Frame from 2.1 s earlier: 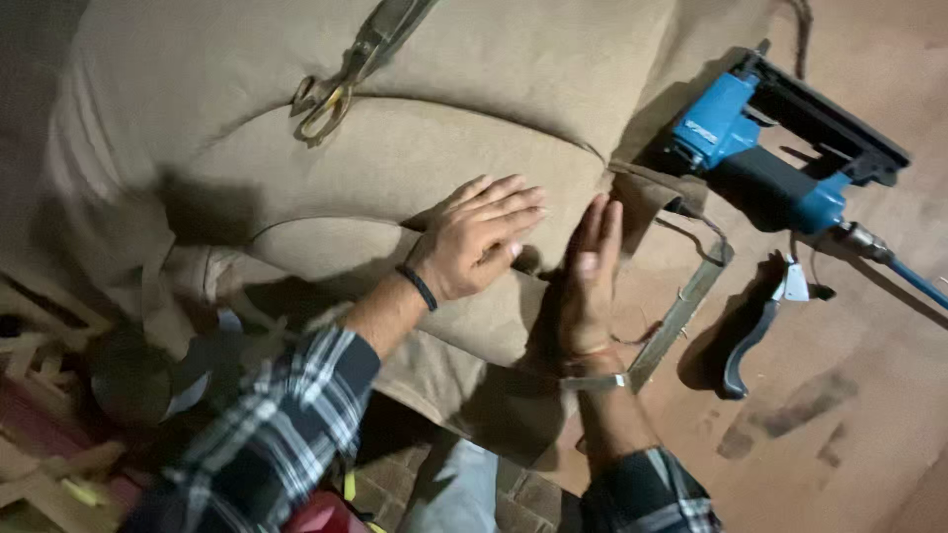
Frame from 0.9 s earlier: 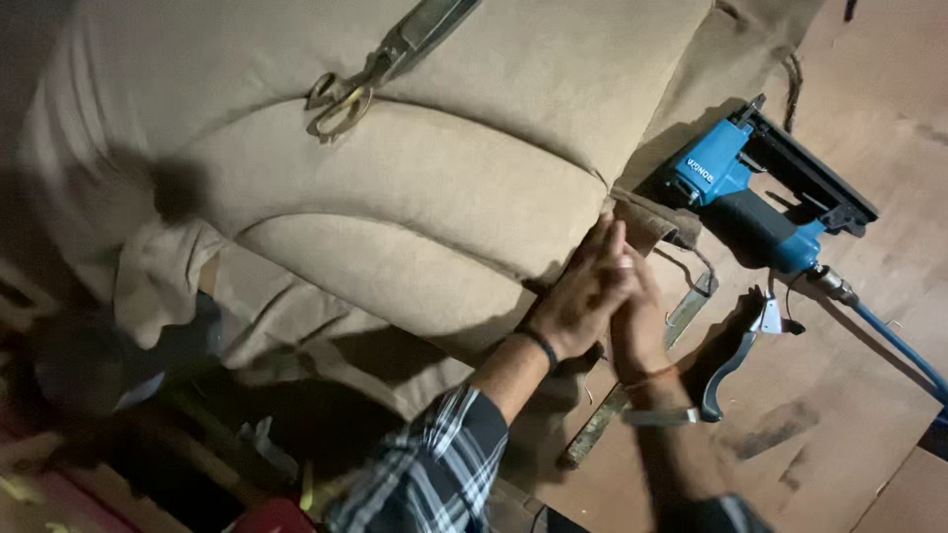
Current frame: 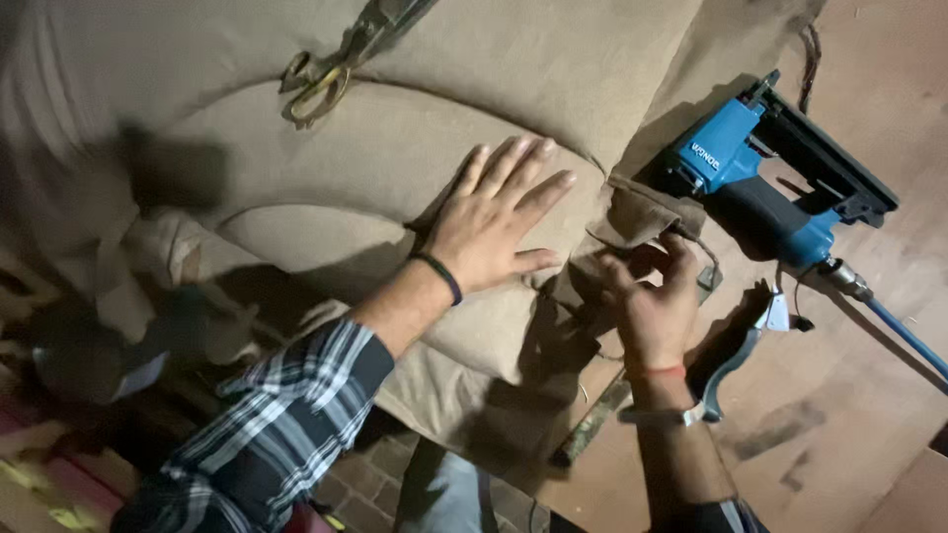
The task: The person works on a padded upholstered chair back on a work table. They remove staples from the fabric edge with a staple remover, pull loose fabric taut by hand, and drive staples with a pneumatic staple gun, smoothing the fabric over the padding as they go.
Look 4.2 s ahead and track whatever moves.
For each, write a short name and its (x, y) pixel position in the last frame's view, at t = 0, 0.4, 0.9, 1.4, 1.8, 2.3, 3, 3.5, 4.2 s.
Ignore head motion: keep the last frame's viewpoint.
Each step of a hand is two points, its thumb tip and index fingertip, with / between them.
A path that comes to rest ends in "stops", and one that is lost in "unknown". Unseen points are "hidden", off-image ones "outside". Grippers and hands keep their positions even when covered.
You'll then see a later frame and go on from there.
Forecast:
blue pneumatic staple gun: (770, 182) (770, 182) (770, 182) (770, 182) (770, 182) (772, 164) (676, 204) (665, 219) (651, 233)
left hand: (554, 260)/(563, 171) (586, 251)/(609, 122) (592, 243)/(609, 112) (605, 299)/(613, 221) (595, 289)/(607, 224) (647, 298)/(615, 224) (657, 316)/(633, 251) (652, 335)/(635, 263) (641, 357)/(619, 283)
right hand: (608, 260)/(647, 235) (597, 248)/(614, 245) (607, 237)/(637, 237) (645, 235)/(652, 225) (639, 244)/(653, 237) (728, 213)/(781, 126) (687, 249)/(706, 243) (694, 263)/(699, 242) (684, 283)/(703, 256)

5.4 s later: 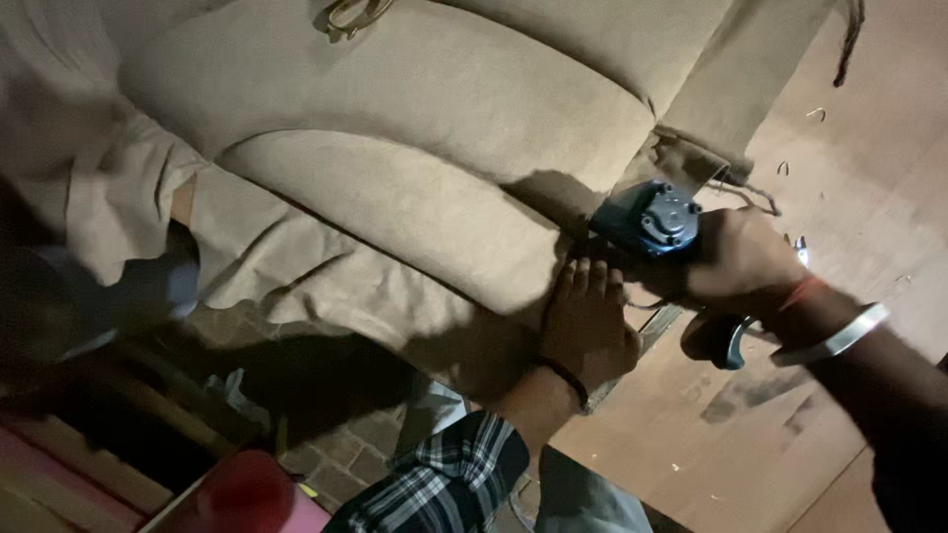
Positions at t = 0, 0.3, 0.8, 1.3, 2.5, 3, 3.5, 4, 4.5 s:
blue pneumatic staple gun: (655, 227) (647, 244) (699, 213) (784, 161) (784, 161) (784, 161) (784, 161) (767, 111) (627, 275)
left hand: (624, 327)/(609, 271) (625, 328)/(613, 279) (617, 329)/(616, 277) (471, 196)/(469, 191) (572, 207)/(608, 132) (531, 283)/(550, 222) (533, 338)/(546, 288) (564, 359)/(544, 289) (571, 347)/(564, 296)
right hand: (663, 274)/(684, 261) (645, 291)/(684, 281) (726, 263)/(738, 238) (629, 220)/(651, 184) (561, 307)/(578, 294) (557, 341)/(613, 329) (587, 321)/(604, 330) (736, 157)/(809, 92) (647, 311)/(654, 306)

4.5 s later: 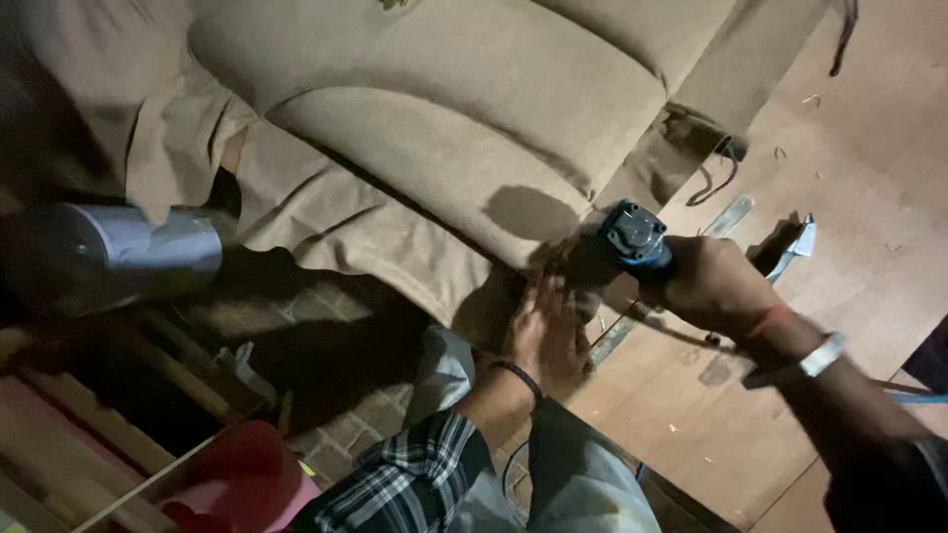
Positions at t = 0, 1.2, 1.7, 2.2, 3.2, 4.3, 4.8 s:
blue pneumatic staple gun: (637, 244) (659, 252) (691, 265) (691, 265) (691, 265) (614, 294) (599, 291)
left hand: (578, 327)/(573, 279) (522, 311)/(531, 282) (531, 298)/(549, 281) (531, 289)/(535, 282) (540, 279)/(492, 241) (526, 287)/(542, 264) (518, 279)/(524, 245)
right hand: (653, 286)/(661, 284) (651, 304)/(683, 252) (555, 322)/(560, 289) (563, 294)/(569, 289) (568, 331)/(555, 297) (639, 335)/(636, 318) (601, 333)/(615, 318)

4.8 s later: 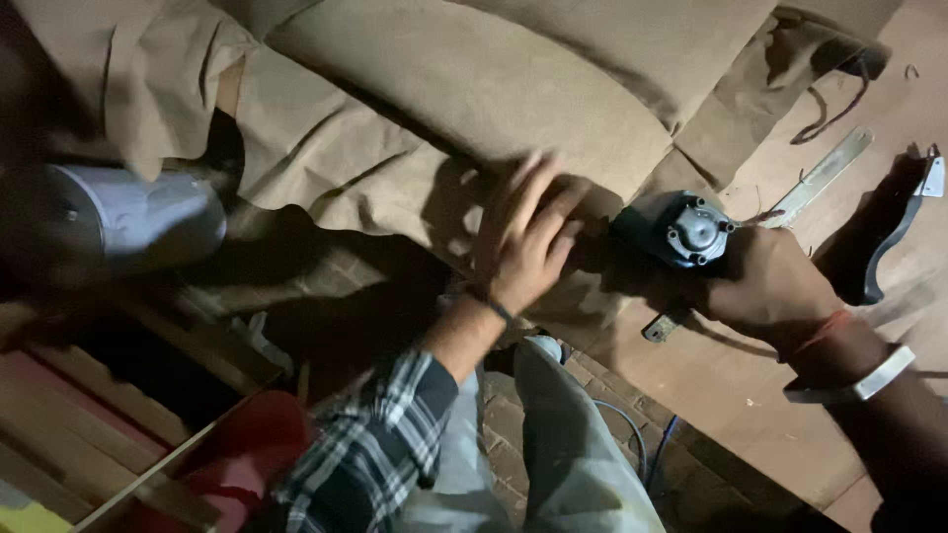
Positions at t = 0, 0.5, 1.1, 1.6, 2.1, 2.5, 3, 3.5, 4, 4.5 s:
blue pneumatic staple gun: (681, 234) (673, 252) (746, 256) (716, 226) (736, 257) (906, 333) outside outside outside outside
left hand: (571, 226)/(582, 184) (603, 319)/(596, 280) (550, 313)/(568, 285) (595, 321)/(599, 289) (478, 204)/(485, 172) (568, 36)/(575, 30) (771, 191)/(778, 188) outside outside outside
right hand: (674, 285)/(688, 268) (662, 300)/(667, 273) (731, 297)/(743, 288) (683, 252)/(698, 239) (712, 279)/(714, 258) (818, 367)/(879, 321) outside outside outside outside

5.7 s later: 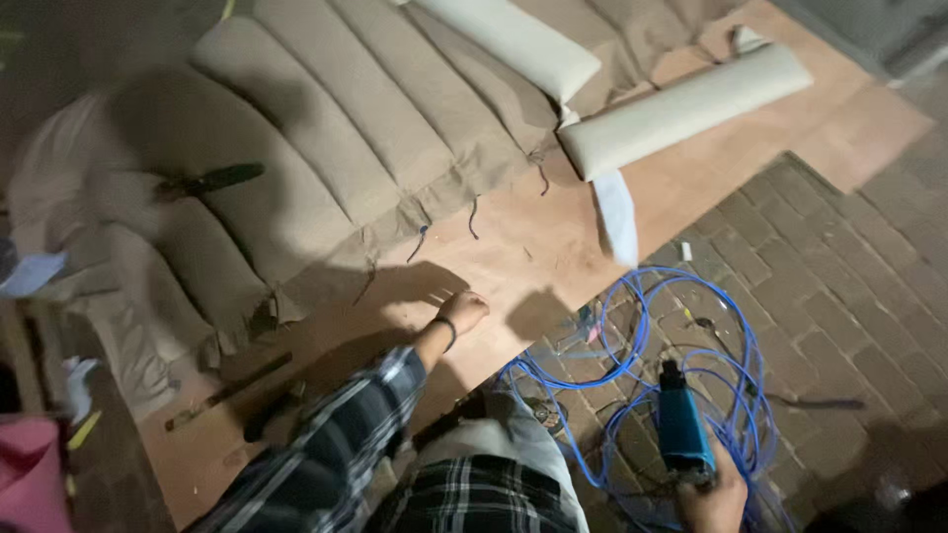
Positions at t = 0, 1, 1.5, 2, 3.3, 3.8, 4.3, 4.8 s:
blue pneumatic staple gun: (683, 422) (671, 381) (557, 258) (580, 233) (563, 212) (594, 233) (663, 202) (653, 185)
black-handled staple remover: (274, 412) hidden hidden hidden hidden (499, 133) (580, 99) (521, 90)
long cream padded bolster: (511, 37) (511, 37) (511, 37) (511, 37) (511, 37) (511, 37) (495, 22) (455, 15)
white batting strip: (616, 218) (616, 218) (616, 218) (616, 218) (616, 218) (616, 218) (696, 182) (682, 164)
left hand: (495, 305)/(494, 306) (470, 151)/(463, 114) (481, 167)/(474, 128) (472, 157)/(471, 122) (293, 377)/(297, 359) (506, 166)/(510, 147) (571, 128)/(601, 95) (512, 113)/(531, 101)
right hand: (685, 471)/(702, 426) (658, 405)/(694, 378) (549, 278)/(544, 241) (558, 246)/(566, 219) (485, 255)/(488, 255) (553, 242)/(603, 234) (622, 219)/(661, 211) (617, 201)/(655, 188)

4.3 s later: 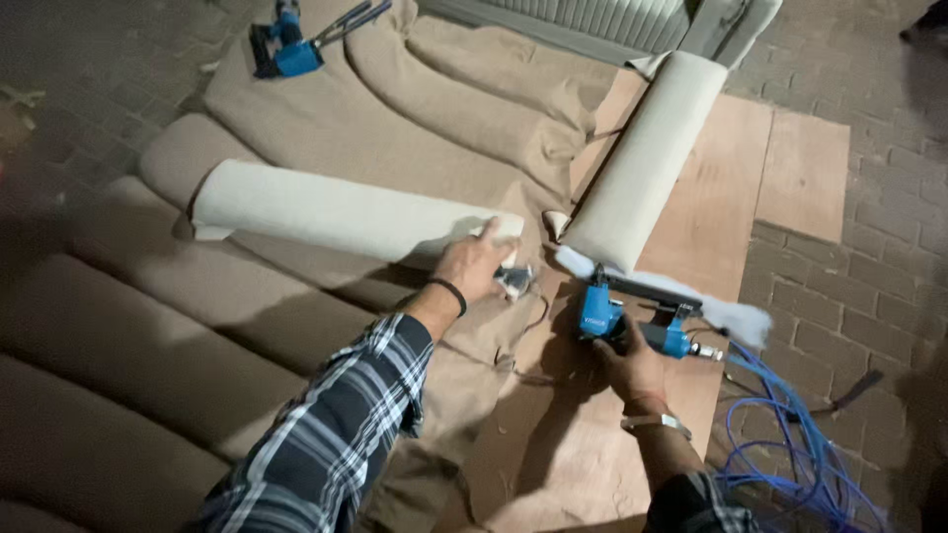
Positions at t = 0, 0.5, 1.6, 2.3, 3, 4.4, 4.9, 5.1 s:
black-handled staple remover: (511, 277) (434, 294) (544, 425) (538, 427) (536, 414) (534, 427) (520, 393) (516, 390)
long cream padded bolster: (355, 215) (305, 227) (298, 249) (303, 244) (236, 255) (221, 315) stops
white batting strip: (667, 293) (661, 298) (640, 294) stops
left hand: (503, 291)/(518, 242) (425, 300)/(439, 276) (449, 306)/(457, 270) (418, 330)/(421, 296) (346, 338)/(342, 308) (513, 362)/(520, 330) (526, 375)/(521, 332) (533, 373)/(531, 320)
right hand: (597, 345)/(628, 315) (591, 340)/(618, 304) (566, 441)/(563, 428) (538, 450)/(543, 431) (532, 434)/(538, 423) (528, 441)/(542, 416) (525, 414)/(522, 391) (521, 409)/(514, 382)

